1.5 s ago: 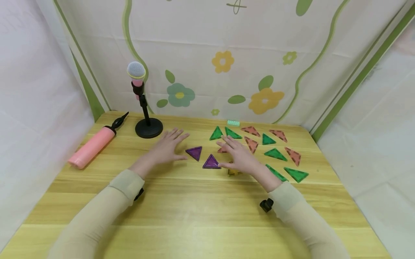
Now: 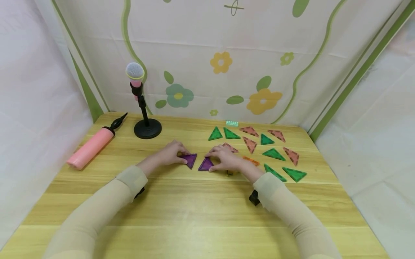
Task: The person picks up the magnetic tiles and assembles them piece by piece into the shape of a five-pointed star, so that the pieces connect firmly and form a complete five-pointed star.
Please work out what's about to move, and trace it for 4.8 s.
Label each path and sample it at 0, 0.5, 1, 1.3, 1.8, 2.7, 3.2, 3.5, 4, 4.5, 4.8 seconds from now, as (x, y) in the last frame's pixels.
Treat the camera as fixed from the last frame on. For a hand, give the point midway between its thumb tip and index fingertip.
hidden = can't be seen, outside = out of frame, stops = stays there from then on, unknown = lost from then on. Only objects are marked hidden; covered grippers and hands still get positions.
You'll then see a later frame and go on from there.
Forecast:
purple triangle tile: (191, 160) (189, 164) (188, 166) (186, 167) stops
purple triangle tile: (206, 165) (200, 169) (197, 171) stops
yellow triangle tile: (231, 173) (231, 173) (231, 173) (231, 173) (231, 173) (231, 167) (226, 165) (224, 165) (214, 165) (207, 165) (204, 167)
left hand: (188, 159) (186, 164) (186, 166) (184, 166) (183, 166) (187, 170) stops
right hand: (206, 164) (200, 168) (198, 168) (207, 166) (225, 166) (227, 168) (223, 164) (224, 160) (215, 161) (208, 162) (207, 165)

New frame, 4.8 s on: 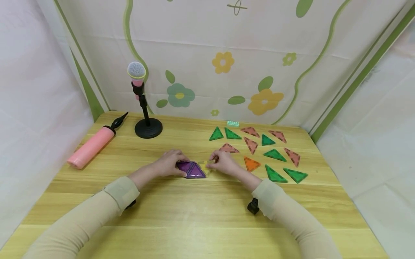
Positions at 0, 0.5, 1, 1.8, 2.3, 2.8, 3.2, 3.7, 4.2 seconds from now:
orange triangle tile: (251, 164) (251, 164) (251, 164) (250, 163) (251, 163) (250, 164) (240, 159) (218, 151) (200, 149)
right hand: (208, 165) (215, 162) (239, 159) (247, 164) (248, 164) (248, 158) (239, 153) (217, 145) (198, 143)

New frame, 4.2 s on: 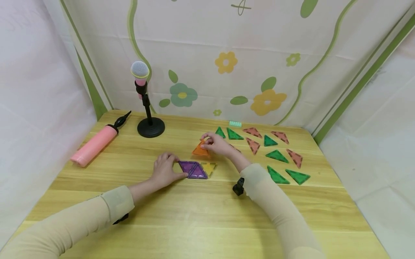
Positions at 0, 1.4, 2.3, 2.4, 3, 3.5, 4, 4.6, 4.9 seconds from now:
orange triangle tile: (202, 149) (188, 157) stops
left hand: (182, 169) (182, 169) (185, 166) (185, 167) (185, 162) stops
right hand: (200, 143) (186, 151) (212, 145) (217, 144) (252, 140) (264, 140) stops

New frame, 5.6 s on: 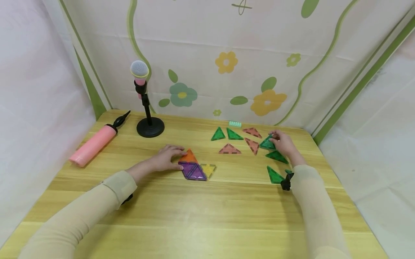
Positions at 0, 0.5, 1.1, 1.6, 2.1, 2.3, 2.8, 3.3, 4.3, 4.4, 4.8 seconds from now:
teal triangle tile: (267, 144) (260, 137) (239, 139) (221, 146) (210, 156) (208, 158) stops
right hand: (271, 137) (264, 130) (241, 131) (222, 139) (210, 148) (207, 152) (207, 153) (221, 148) (230, 149) stops

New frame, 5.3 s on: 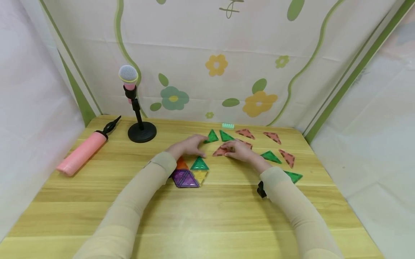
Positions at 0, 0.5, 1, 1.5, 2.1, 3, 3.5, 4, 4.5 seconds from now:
green triangle tile: (212, 137) (207, 142) (201, 145) (203, 145) (196, 147) stops
pink triangle tile: (220, 152) (220, 152) (220, 152) (220, 152) (219, 150) (217, 149) (212, 146) (206, 143) (201, 143)
left hand: (208, 147) (203, 149) (195, 148) (201, 150) (194, 147) (191, 145) stops
right hand: (223, 151) (223, 151) (223, 151) (223, 151) (220, 150) (221, 150) (213, 147) (206, 144) (202, 144)

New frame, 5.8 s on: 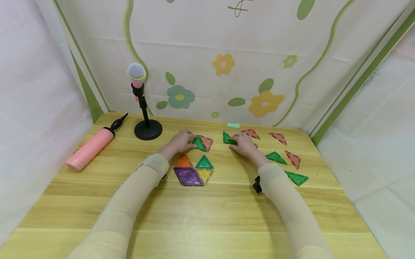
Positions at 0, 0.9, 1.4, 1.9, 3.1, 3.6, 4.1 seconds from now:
green triangle tile: (228, 139) (223, 146) stops
pink triangle tile: (252, 147) (252, 147) (251, 146) (250, 146) (246, 148) (238, 147) (231, 146)
right hand: (229, 143) (225, 151) (238, 147) (251, 148) (247, 150) (239, 149) (233, 149)

